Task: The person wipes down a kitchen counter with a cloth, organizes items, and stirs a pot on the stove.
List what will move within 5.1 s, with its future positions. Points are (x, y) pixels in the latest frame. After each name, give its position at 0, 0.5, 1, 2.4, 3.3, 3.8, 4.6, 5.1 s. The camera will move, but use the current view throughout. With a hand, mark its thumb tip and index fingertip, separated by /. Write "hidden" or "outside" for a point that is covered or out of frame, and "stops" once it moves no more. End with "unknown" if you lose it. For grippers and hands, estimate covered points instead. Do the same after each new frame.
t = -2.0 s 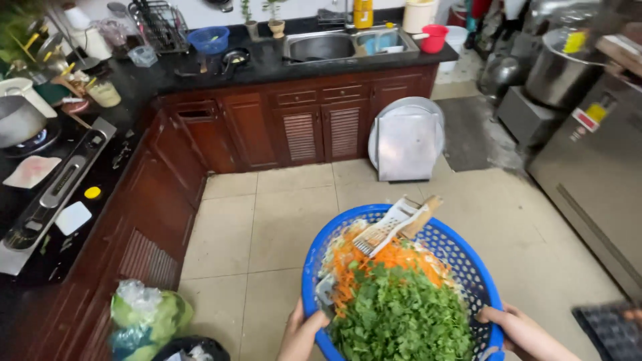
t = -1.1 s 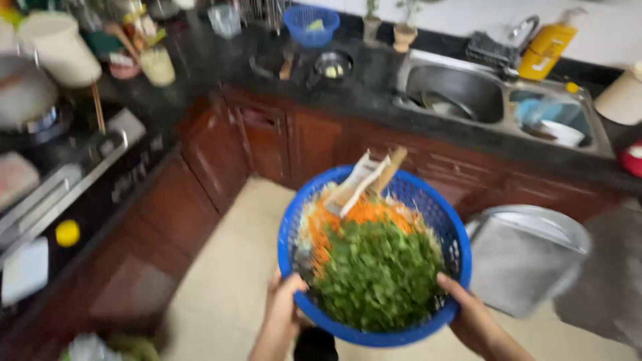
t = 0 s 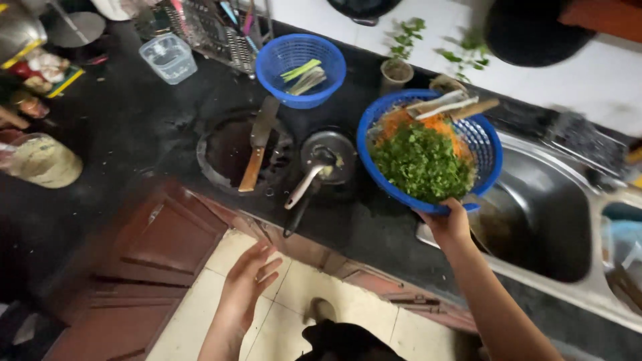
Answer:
blue colander of chopped vegetables: (429, 152) (393, 165) (393, 165) hidden hidden hidden hidden hidden
left hand: (261, 258)/(269, 243) (249, 281)/(256, 267) outside unknown
right hand: (444, 204)/(437, 195) (405, 194)/(390, 204) outside unknown

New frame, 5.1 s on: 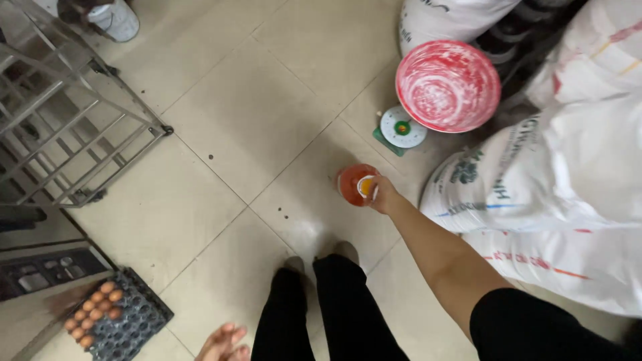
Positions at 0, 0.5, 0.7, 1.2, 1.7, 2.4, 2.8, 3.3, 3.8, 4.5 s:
large chili sauce jug with yellow cap: (358, 186) (364, 169) (364, 169) hidden hidden hidden hidden hidden hidden hidden
left hand: (231, 334)/(235, 322) (261, 288)/(276, 276) (328, 268)/(336, 268) (453, 359)/(457, 357) outside outside outside outside outside outside
right hand: (372, 189)/(367, 171) (385, 191)/(383, 190) (405, 244)/(396, 243) outside outside outside outside outside outside outside

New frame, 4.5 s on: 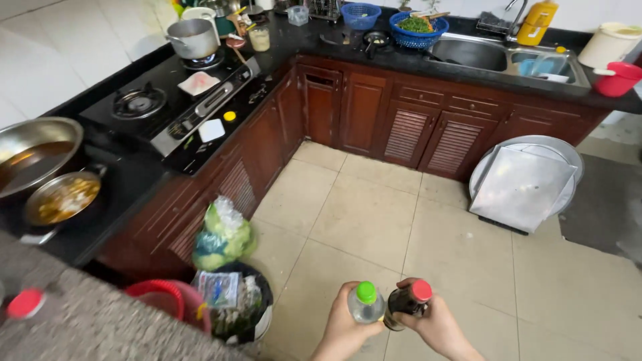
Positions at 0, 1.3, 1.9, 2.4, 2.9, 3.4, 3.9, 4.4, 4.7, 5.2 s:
clear bottle with green cap: (366, 304) (297, 61) (277, 29) outside outside outside outside outside outside outside
dark sauce bottle with red cap: (406, 303) (316, 31) (260, 35) outside stops
left hand: (378, 322)/(364, 288) (302, 66)/(291, 65) (283, 37)/(271, 35) outside outside outside outside outside outside outside
right hand: (399, 320)/(398, 287) (316, 45)/(312, 36) (257, 45)/(255, 38) outside outside outside outside outside outside outside

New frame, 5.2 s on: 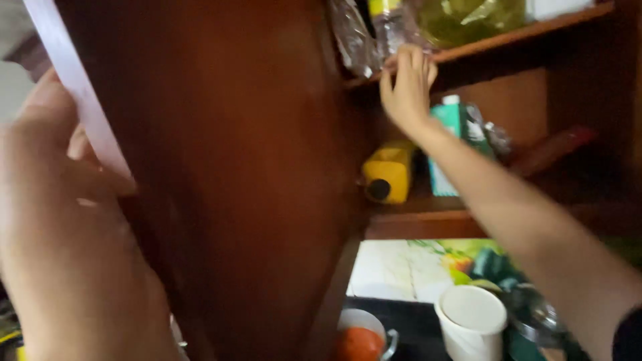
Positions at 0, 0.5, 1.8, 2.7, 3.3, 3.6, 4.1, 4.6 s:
wooden cabinet door: (221, 160) (491, 199) hidden hidden hidden hidden hidden hidden
small steel bowl with brush: hidden hidden outside outside outside outside (122, 339) (153, 312)
left hand: (89, 112)/(68, 69) (604, 117)/(594, 76) outside outside outside outside outside outside
right hand: (390, 77)/(393, 69) (628, 346)/(640, 333) outside outside outside outside (128, 352)/(131, 354) (147, 330)/(155, 331)

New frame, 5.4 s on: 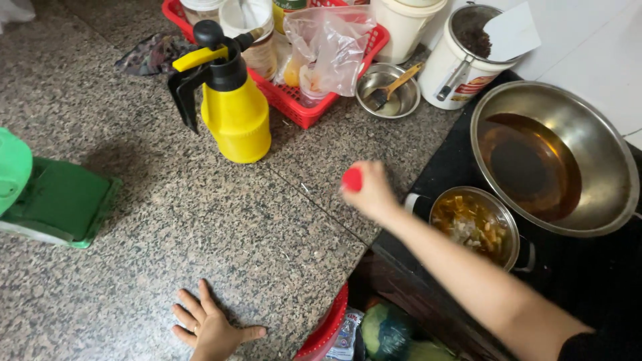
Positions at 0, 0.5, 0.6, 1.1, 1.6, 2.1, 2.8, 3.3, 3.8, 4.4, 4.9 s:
small steel bowl with brush: (387, 91) (387, 91) (387, 91) (382, 99) (289, 204) (237, 247) (237, 247) (237, 247) (237, 247) (242, 249) (342, 148)
small clear jar with red lid: (352, 182) (434, 121) (423, 127) stops
yellow pump sprayer: (233, 108) (233, 108) (233, 108) (233, 108) (233, 108) (233, 108) (347, 131) (401, 59) (406, 61) stops
right hand: (349, 191)/(352, 174) (399, 117)/(413, 107) (391, 114)/(395, 116) (382, 126)/(379, 123) (314, 236)/(311, 235) (170, 129)/(207, 96) (341, 116)/(348, 105) (403, 24)/(415, 16) (317, 177)/(326, 171) (290, 240)/(288, 238) (369, 166)/(363, 165)

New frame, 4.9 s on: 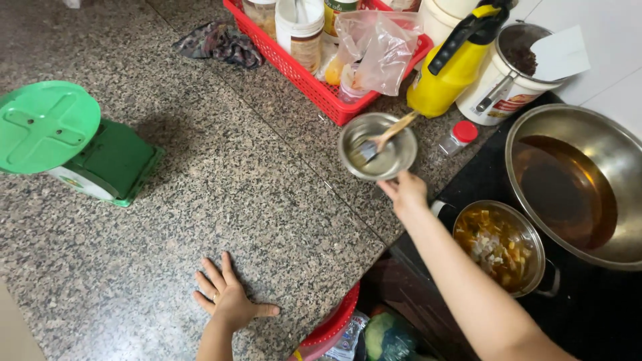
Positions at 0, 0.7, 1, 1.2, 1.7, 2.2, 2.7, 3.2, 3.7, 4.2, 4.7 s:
small steel bowl with brush: (377, 146) (397, 124) stops
green kitchen scale: (75, 142) (75, 142) (75, 142) (74, 146) (264, 180) (324, 207) (246, 270) (143, 252) (86, 138) (83, 43) outside
left hand: (279, 313)/(221, 257) (277, 314)/(224, 255) (274, 318)/(222, 259) (274, 317)/(222, 257) (280, 317)/(223, 258) (278, 312)/(222, 254) (181, 359)/(161, 327) (19, 352)/(33, 319) (1, 174)/(22, 157) (54, 70)/(68, 35) (44, 63)/(73, 30)
right hand: (401, 168)/(394, 167) (251, 183)/(247, 176) (94, 136)/(103, 124) (91, 147)/(98, 120) (302, 178)/(291, 154) (366, 218)/(354, 191) (276, 284)/(270, 263) (144, 261)/(149, 233) (75, 133)/(91, 118) (24, 38)/(76, 36) outside

